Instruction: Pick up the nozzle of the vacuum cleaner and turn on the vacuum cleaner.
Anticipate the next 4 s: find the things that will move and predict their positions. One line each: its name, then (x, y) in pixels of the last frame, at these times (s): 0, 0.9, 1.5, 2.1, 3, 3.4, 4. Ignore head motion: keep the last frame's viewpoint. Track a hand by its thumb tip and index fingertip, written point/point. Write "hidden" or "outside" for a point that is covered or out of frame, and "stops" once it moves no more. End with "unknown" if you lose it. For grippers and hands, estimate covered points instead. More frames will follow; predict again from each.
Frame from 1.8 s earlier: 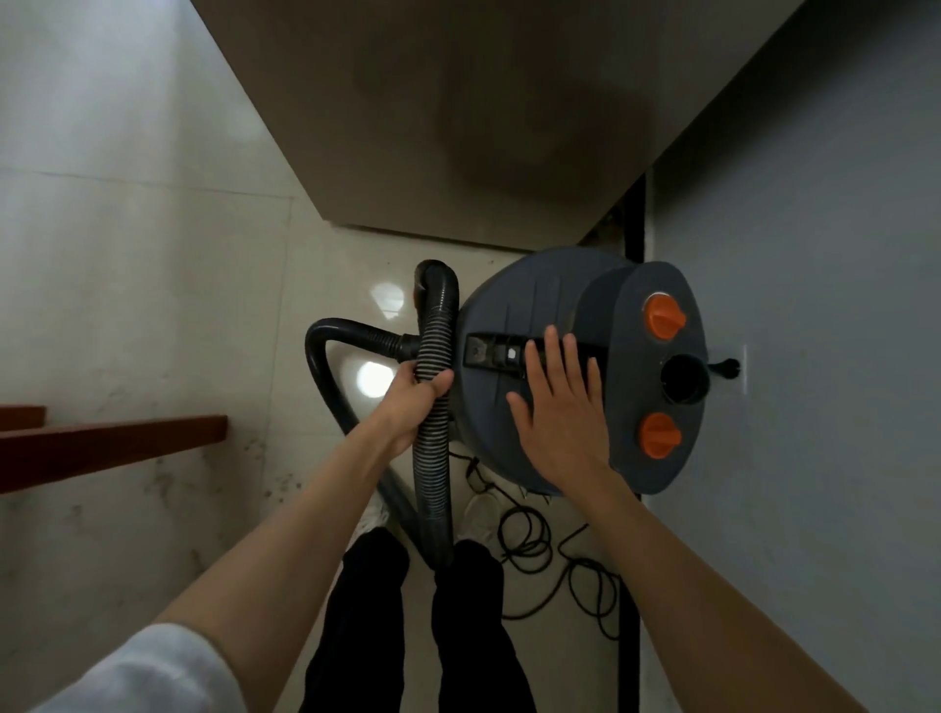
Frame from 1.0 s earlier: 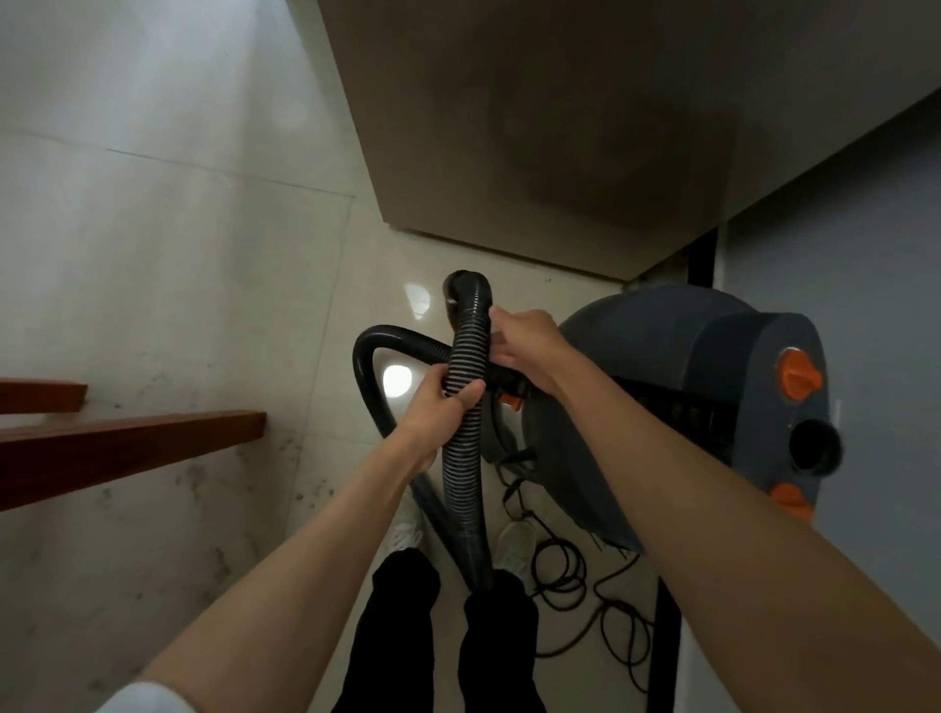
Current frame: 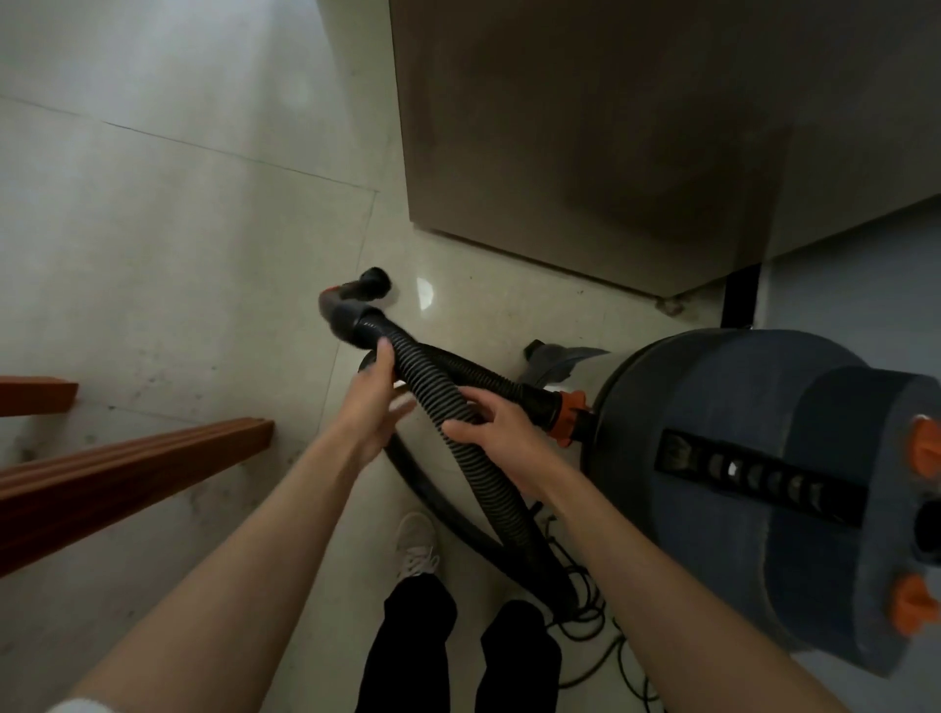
black vacuum hose with orange-collared nozzle: (347, 315) (628, 524) outside (883, 679) (912, 674) (916, 699) outside
left hand: (391, 343)/(417, 360) outside/(626, 673) outside (909, 633)/(869, 619) (913, 624)/(916, 629) (922, 647)/(920, 662) outside
right hand: (443, 425)/(449, 387) (654, 627)/(624, 552) outside outside/(940, 441) (933, 435)/(926, 421) (926, 588)/(914, 559) (917, 595)/(907, 578)

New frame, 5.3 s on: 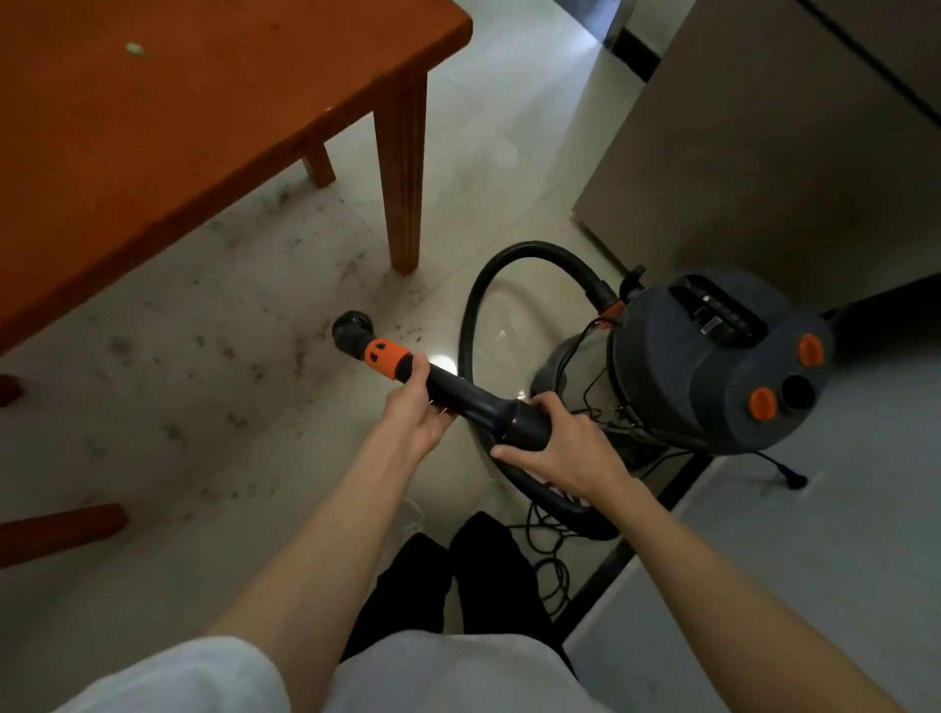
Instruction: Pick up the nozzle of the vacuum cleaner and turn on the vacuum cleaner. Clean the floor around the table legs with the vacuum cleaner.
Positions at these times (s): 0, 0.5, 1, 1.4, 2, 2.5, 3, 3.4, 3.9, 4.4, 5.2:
black vacuum hose with orange-collared nozzle: (438, 384) (430, 399) (455, 376) (431, 360) (375, 318) (428, 359) (459, 358) (468, 358) (431, 362) (435, 375) (408, 359)
left hand: (433, 356)/(440, 374) (431, 378)/(432, 389) (459, 361)/(456, 371) (436, 344)/(431, 349) (386, 316)/(378, 310) (432, 363)/(426, 356) (461, 363)/(452, 363) (470, 363)/(458, 368) (434, 367)/(427, 380) (438, 379)/(434, 397) (409, 355)/(415, 367)
right hand: (491, 449)/(522, 405) (477, 450)/(501, 421) (483, 395)/(477, 403) (463, 378)/(454, 389) (408, 308)/(401, 318) (436, 336)/(431, 344) (471, 339)/(466, 344) (480, 338)/(473, 343) (433, 339)/(430, 343) (431, 354)/(429, 356) (412, 337)/(410, 348)

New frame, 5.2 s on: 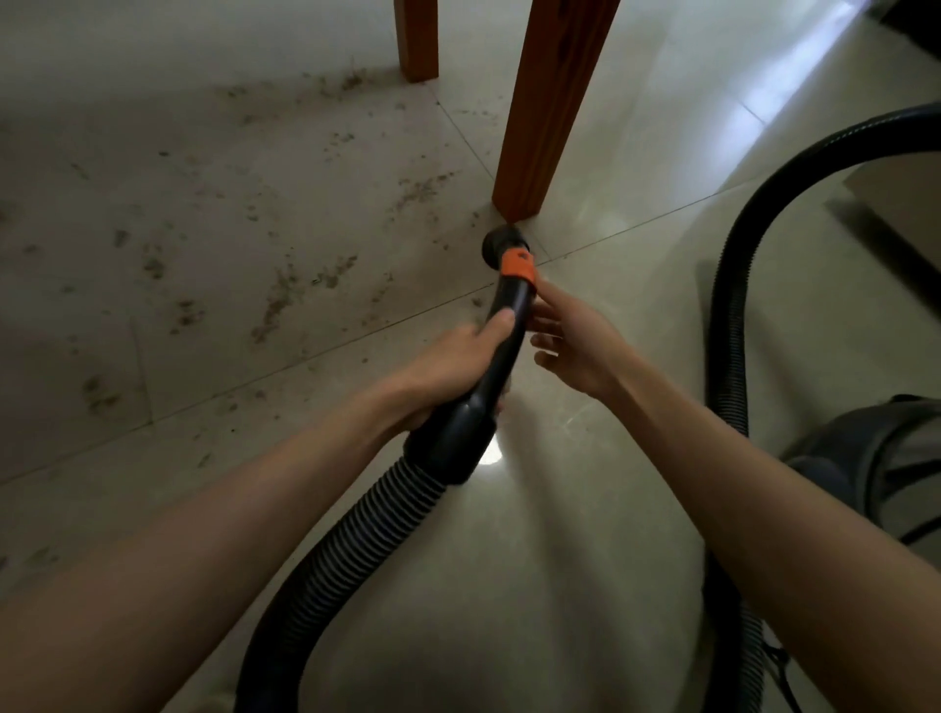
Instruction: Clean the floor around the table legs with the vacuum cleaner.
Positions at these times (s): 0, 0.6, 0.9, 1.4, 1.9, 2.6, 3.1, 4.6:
black vacuum hose with orange-collared nozzle: (506, 323) (393, 152) (316, 97) (407, 275) (382, 293) (443, 421) (487, 424) (572, 378)
left hand: (514, 310)/(519, 353) (384, 112)/(414, 163) (296, 46)/(347, 105) (395, 227)/(410, 260) (372, 242)/(400, 269) (444, 343)/(463, 380) (481, 338)/(498, 368) (561, 308)/(569, 339)
right hand: (526, 279)/(509, 313) (406, 222)/(390, 242) (355, 155)/(349, 188) (425, 344)/(427, 339) (406, 346)/(409, 359) (424, 428)/(436, 464) (468, 408)/(468, 437) (576, 344)/(541, 380)

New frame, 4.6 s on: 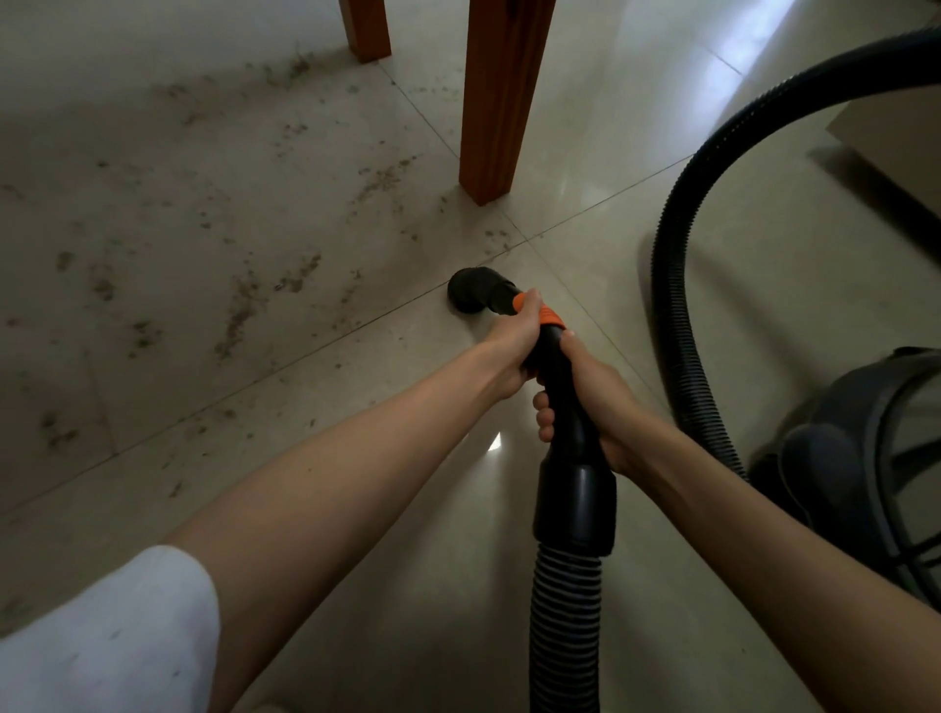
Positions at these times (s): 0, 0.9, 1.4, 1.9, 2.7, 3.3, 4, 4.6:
black vacuum hose with orange-collared nozzle: (556, 368) (553, 364) (578, 336) (576, 320) (583, 289) (564, 274) (558, 277) (592, 287)
left hand: (538, 292)/(549, 325) (540, 289)/(559, 324) (577, 273)/(567, 300) (574, 259)/(568, 286) (581, 232)/(573, 259) (564, 221)/(559, 246) (548, 222)/(551, 245) (593, 232)/(579, 257)
right hand: (556, 331)/(521, 374) (551, 322)/(520, 371) (581, 296)/(545, 341) (579, 277)/(543, 321) (585, 244)/(549, 287) (572, 234)/(538, 274) (552, 231)/(526, 273) (598, 243)/(562, 285)

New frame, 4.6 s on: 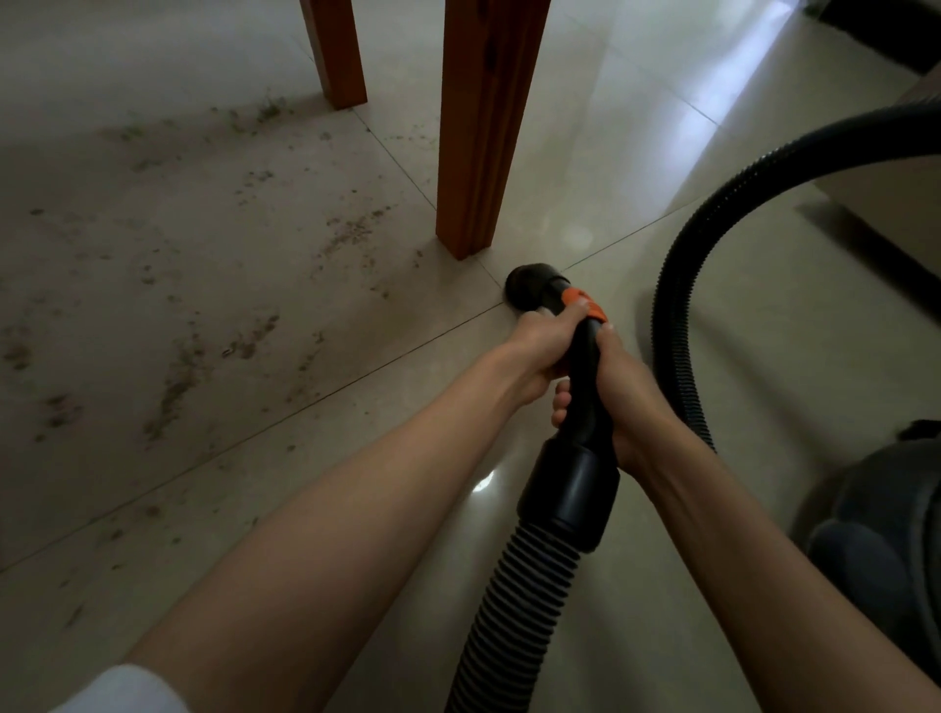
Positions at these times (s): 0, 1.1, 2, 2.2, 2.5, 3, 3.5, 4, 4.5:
black vacuum hose with orange-collared nozzle: (585, 365) (610, 461) (528, 469) (525, 518) (565, 542) (574, 536) (556, 482) (544, 474) (509, 433)
left hand: (584, 301)/(569, 325) (617, 400)/(614, 423) (448, 375)/(467, 412) (459, 409)/(477, 437) (480, 429)/(499, 451) (492, 434)/(508, 463) (489, 410)/(502, 433) (474, 410)/(487, 431) (449, 374)/(456, 393)
right hand: (591, 318)/(551, 366) (623, 412)/(574, 469) (492, 429)/(506, 488) (491, 495)/(498, 530) (500, 496)/(518, 522) (493, 481)/(526, 490) (487, 446)/(510, 486) (466, 441)/(496, 481) (439, 398)/(465, 435)

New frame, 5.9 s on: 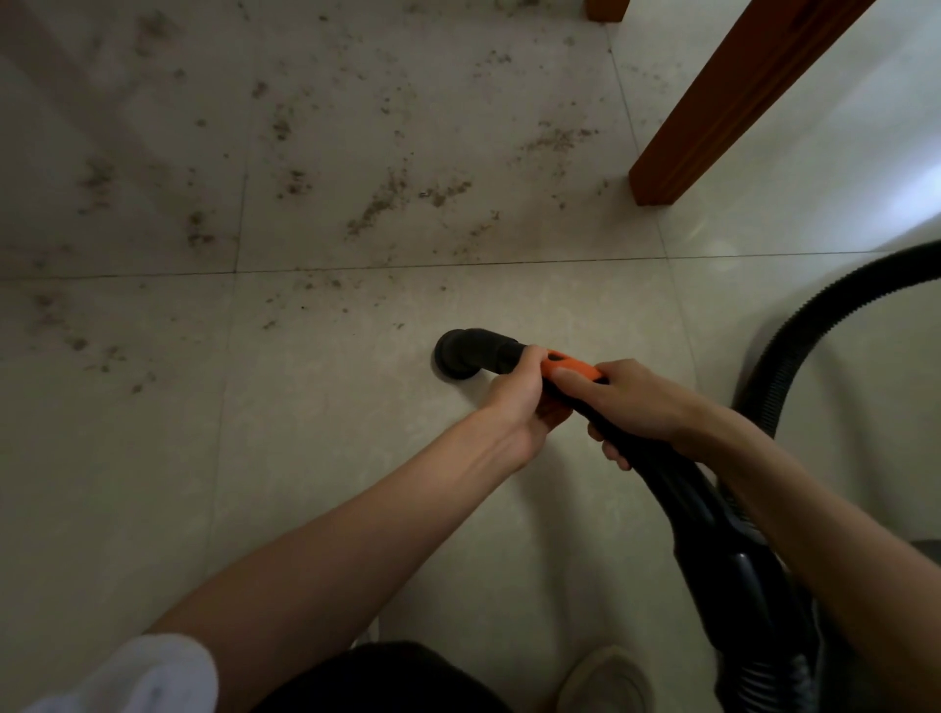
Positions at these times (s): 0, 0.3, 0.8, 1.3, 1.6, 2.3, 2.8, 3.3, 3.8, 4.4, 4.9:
black vacuum hose with orange-collared nozzle: (606, 415) (568, 405) (548, 421) (583, 423) (541, 466) (487, 385) (510, 379) (463, 370) (463, 349) (487, 346) (513, 344)
left hand: (553, 355)/(568, 369) (510, 332)/(521, 348) (479, 339)/(493, 360) (523, 350)/(544, 369) (468, 390)/(491, 403) (435, 306)/(462, 335) (468, 298)/(495, 324) (415, 290)/(440, 313) (423, 268)/(449, 295) (448, 263)/(472, 293) (478, 262)/(494, 291)
right hand: (544, 369)/(569, 412) (520, 373)/(534, 414) (498, 378)/(507, 418) (534, 383)/(544, 426) (486, 428)/(503, 464) (445, 344)/(459, 387) (477, 336)/(490, 372) (431, 334)/(443, 381) (436, 311)/(447, 352) (462, 305)/(471, 344) (492, 302)/(499, 342)

